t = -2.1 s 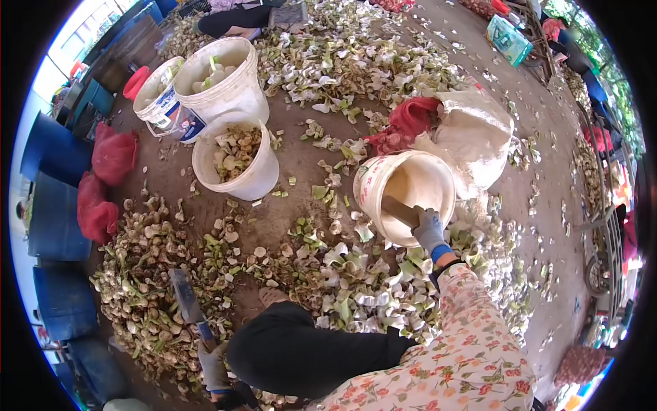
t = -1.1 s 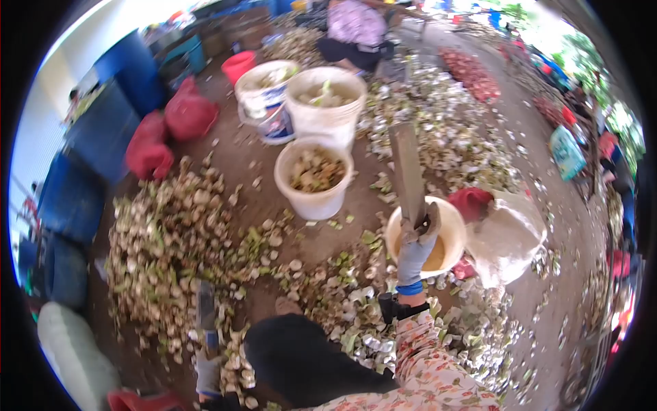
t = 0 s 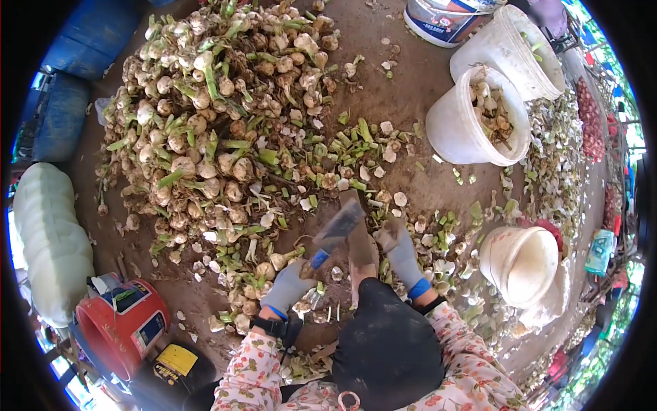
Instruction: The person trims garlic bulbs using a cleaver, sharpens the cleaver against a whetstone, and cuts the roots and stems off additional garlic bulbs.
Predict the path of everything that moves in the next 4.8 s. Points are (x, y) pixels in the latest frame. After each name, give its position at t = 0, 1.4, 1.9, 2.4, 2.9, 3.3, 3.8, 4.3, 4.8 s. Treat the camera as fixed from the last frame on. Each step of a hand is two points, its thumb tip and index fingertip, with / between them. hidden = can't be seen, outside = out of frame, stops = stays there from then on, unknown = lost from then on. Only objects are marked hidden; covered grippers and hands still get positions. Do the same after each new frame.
cleaver with blue-taped handle: (337, 228) (342, 218) (348, 239) (342, 227) (341, 214) (345, 236) (342, 212) (350, 231) (362, 229)
left hand: (317, 283)/(307, 264) (312, 232)/(324, 215) (318, 260)/(328, 241) (313, 246)/(323, 226) (314, 236)/(320, 214) (316, 258)/(324, 241) (314, 237)/(324, 218) (318, 243)/(333, 225) (328, 231)/(346, 220)
right hand: (376, 237)/(388, 220) (370, 207)/(373, 212) (369, 223)/(375, 225) (366, 218)/(373, 219) (362, 199)/(369, 203) (367, 222)/(374, 222) (365, 198)/(373, 204) (374, 214)/(384, 220) (388, 222)/(394, 226)

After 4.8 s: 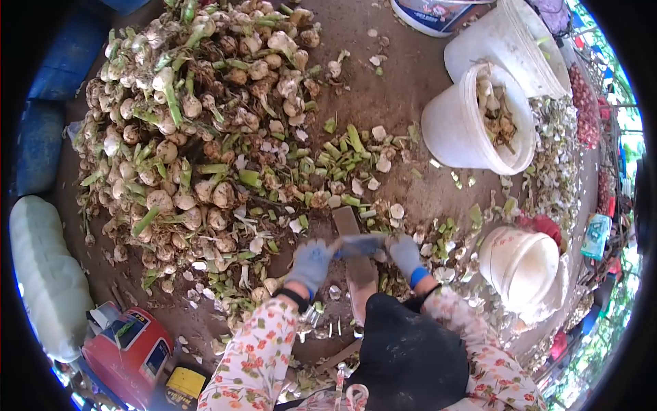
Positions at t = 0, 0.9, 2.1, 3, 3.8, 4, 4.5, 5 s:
cleaver with blue-taped handle: (358, 247) (339, 253) (367, 232) (362, 231) (357, 245) (347, 245) (340, 234) (345, 239)
left hand: (322, 254)/(340, 240) (314, 281)/(320, 258) (364, 268)/(353, 237) (359, 264)/(348, 232) (357, 286)/(344, 252) (349, 285)/(334, 253) (347, 279)/(330, 248) (349, 283)/(336, 249)
right hand: (385, 236)/(391, 239) (363, 230)/(370, 234) (384, 253)/(393, 244) (377, 243)/(386, 234) (377, 253)/(385, 241) (366, 253)/(373, 241) (358, 241)/(368, 230) (364, 248)/(374, 237)

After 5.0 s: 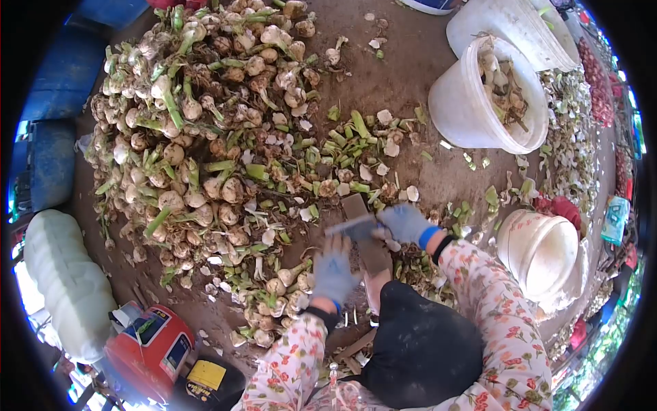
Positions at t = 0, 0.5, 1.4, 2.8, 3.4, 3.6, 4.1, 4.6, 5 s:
cleaver with blue-taped handle: (355, 227) (382, 234) (370, 214) (585, 256) (435, 256) (287, 256) (299, 300) (286, 254) (246, 269)
left hand: (360, 271)/(346, 237) (381, 274)/(370, 236) (372, 270)/(354, 247) (268, 337)/(259, 321) (180, 402)/(163, 384) (228, 330)/(219, 315) (283, 320)/(275, 313) (249, 245)/(239, 252) (250, 291)/(240, 275)
right hand: (375, 235)/(386, 224) (399, 243)/(410, 234) (375, 249)/(385, 233) (565, 267)/(568, 267) (463, 292)/(473, 271) (338, 283)/(339, 263) (326, 300)/(324, 291) (309, 280)/(318, 263) (272, 283)/(269, 267)

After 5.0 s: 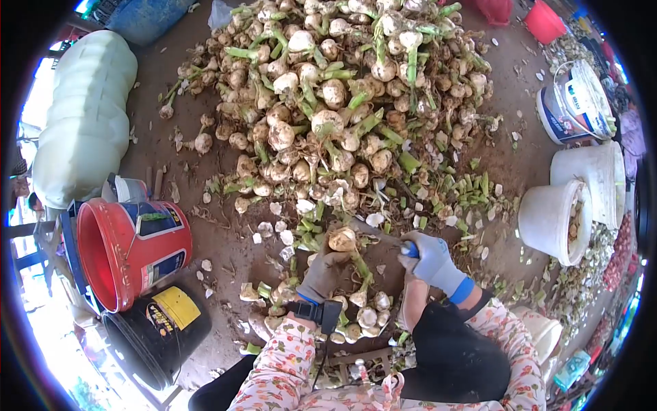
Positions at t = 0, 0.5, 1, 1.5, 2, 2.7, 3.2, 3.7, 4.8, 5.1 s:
cleaver with blue-taped handle: (378, 234) (334, 294) (406, 229) (416, 231) (399, 214) (373, 224) (404, 191) (351, 267) (434, 170) (474, 151)
garlic bulb with green stem: (342, 239) (342, 268) (350, 289) (355, 277) (362, 304) (362, 304) (362, 304) (362, 304) hidden hidden
garlic bulb with green stem: hidden hidden hidden hidden hidden (352, 259) (369, 236) (357, 240) (351, 309) (351, 309)
left hand: (345, 257)/(341, 236) (362, 282)/(343, 251) (365, 304)/(364, 263) (361, 267)/(361, 260) (345, 163)/(322, 161) (366, 272)/(357, 261) (380, 280)/(362, 218) (369, 263)/(352, 230) (290, 188)/(307, 180) (319, 196)/(318, 187)
right hand: (401, 260)/(404, 245) (383, 292)/(375, 278) (413, 248)/(418, 233) (408, 258)/(416, 241) (407, 252)/(413, 240) (406, 245)/(406, 237) (396, 238)/(393, 229) (397, 269)/(392, 256) (426, 214)/(426, 205) (461, 188)/(452, 186)

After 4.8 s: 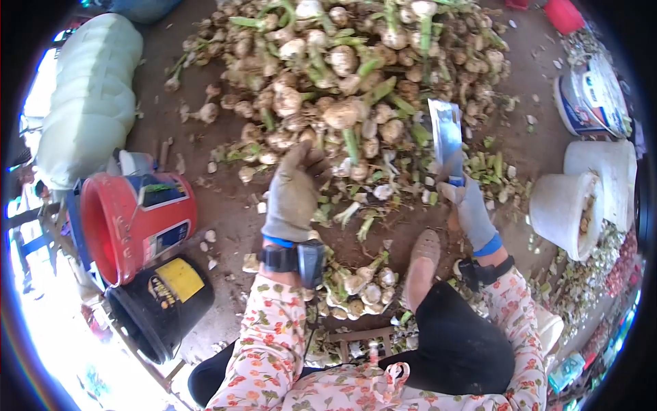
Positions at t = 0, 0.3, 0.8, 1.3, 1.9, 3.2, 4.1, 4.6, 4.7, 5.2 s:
cleaver with blue-taped handle: (447, 142) (489, 124) (463, 138) (360, 221) (411, 172) (477, 158) (398, 207) (397, 188) (402, 172) (346, 218)
large garlic bulb with green stem: (342, 113) (342, 113) (343, 113) (360, 192) (366, 245) (450, 247) (370, 260) (332, 240) stops
garlic bulb with thick green stem: (286, 102) (286, 102) (286, 102) (286, 102) (286, 102) (286, 102) (286, 102) (283, 95) (276, 108) (325, 195)
left hand: (293, 152)/(311, 145) (324, 162)/(323, 153) (365, 132)/(322, 112) (376, 229)/(358, 180) (365, 252)/(370, 207) (465, 259)/(448, 244) (388, 258)/(380, 246) (301, 102)/(263, 96) (298, 117)/(261, 102) (338, 228)/(322, 184)
right hand: (437, 187)/(437, 178) (474, 162)/(465, 159) (452, 179)/(448, 177) (411, 236)/(404, 206) (431, 199)/(435, 190) (465, 200)/(469, 188) (429, 227)/(432, 217) (409, 221)/(418, 206) (412, 211)/(422, 197) (397, 229)/(390, 208)

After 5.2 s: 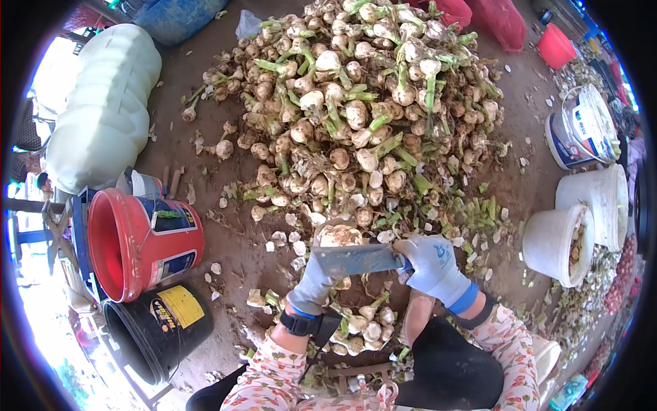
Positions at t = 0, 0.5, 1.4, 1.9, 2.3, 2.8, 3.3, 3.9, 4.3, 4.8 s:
cleaver with blue-taped handle: (357, 259) (387, 219) (399, 239) (409, 220) (357, 264) (410, 217) (406, 277) (414, 223) (415, 225) (364, 285)
garlic bulb with thick green stem: (339, 238) (358, 274) (337, 281) (401, 264) (401, 264) (401, 264) (401, 264) (401, 264) (401, 264) hidden
garlic bulb with green stem: (340, 158) (340, 158) (340, 158) (350, 169) (364, 241) (383, 265) (370, 274) hidden hidden hidden
muddy garlic bulb: hidden hidden (366, 216) (366, 216) (366, 216) (366, 216) (366, 216) (367, 217) (378, 236) (380, 256)
left hand: (351, 268)/(335, 229) (364, 294)/(364, 249) (348, 276)/(345, 262) (357, 183)/(344, 156) (380, 261)/(367, 227) (392, 294)/(400, 246) (384, 280)/(377, 261) (370, 233)/(369, 213) (386, 253)/(374, 224) (377, 282)/(368, 246)
right hand: (401, 269)/(397, 251) (416, 247)/(420, 236) (411, 266)/(415, 252) (416, 254)/(422, 240) (402, 271)/(404, 259) (410, 256)/(408, 249) (413, 267)/(416, 251) (422, 257)/(427, 245) (427, 261)/(431, 251) (407, 289)/(406, 274)

